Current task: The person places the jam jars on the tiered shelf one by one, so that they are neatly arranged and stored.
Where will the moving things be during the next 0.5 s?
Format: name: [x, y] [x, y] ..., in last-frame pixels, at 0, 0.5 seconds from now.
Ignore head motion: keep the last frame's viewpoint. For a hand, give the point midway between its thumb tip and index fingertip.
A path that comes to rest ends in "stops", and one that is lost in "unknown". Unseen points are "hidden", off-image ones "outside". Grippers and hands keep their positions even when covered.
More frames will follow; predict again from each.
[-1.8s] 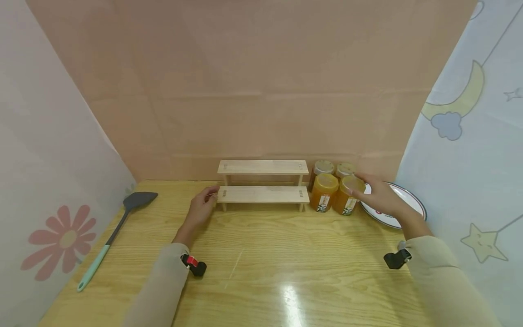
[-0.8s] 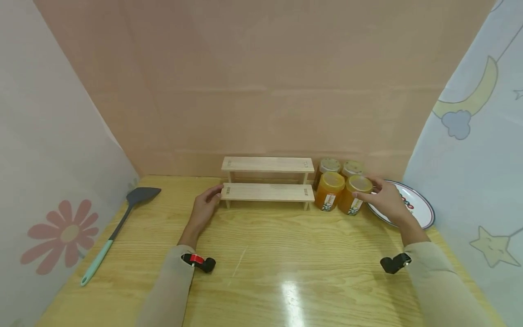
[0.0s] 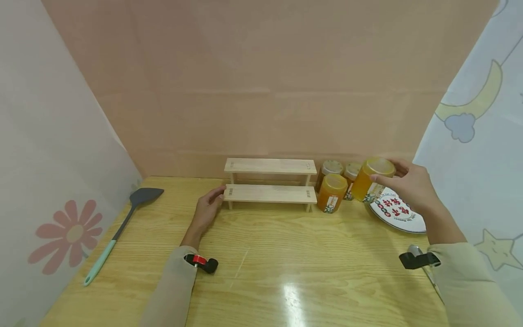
jar of yellow-orange jam: [372, 180] [349, 166]
right hand: [383, 168] [358, 153]

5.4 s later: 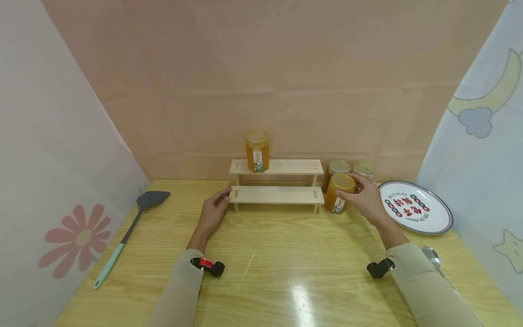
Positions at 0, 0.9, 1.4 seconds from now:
jar of yellow-orange jam: [339, 193] [346, 183] [338, 169]
right hand: [348, 183] [356, 170] [347, 152]

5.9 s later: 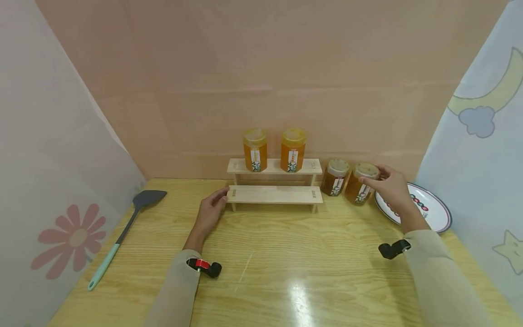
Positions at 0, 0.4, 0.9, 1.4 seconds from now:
jar of amber jam: [361, 183] [364, 182] [357, 184] [333, 190]
right hand: [371, 170] [374, 171] [368, 172] [342, 177]

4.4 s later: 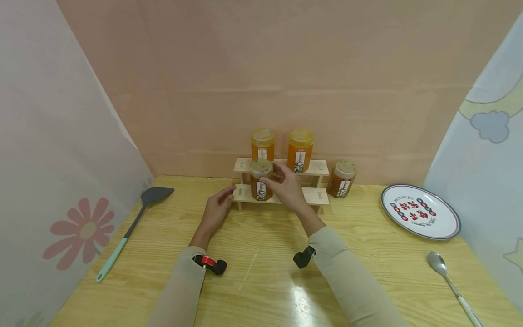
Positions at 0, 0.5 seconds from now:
right hand: [268, 172] [294, 169]

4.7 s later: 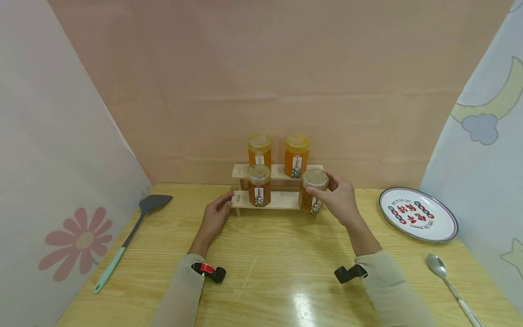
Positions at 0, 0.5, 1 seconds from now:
jar of dark amber jam: [314, 191] [303, 190] [301, 188]
right hand: [319, 179] [306, 178] [313, 177]

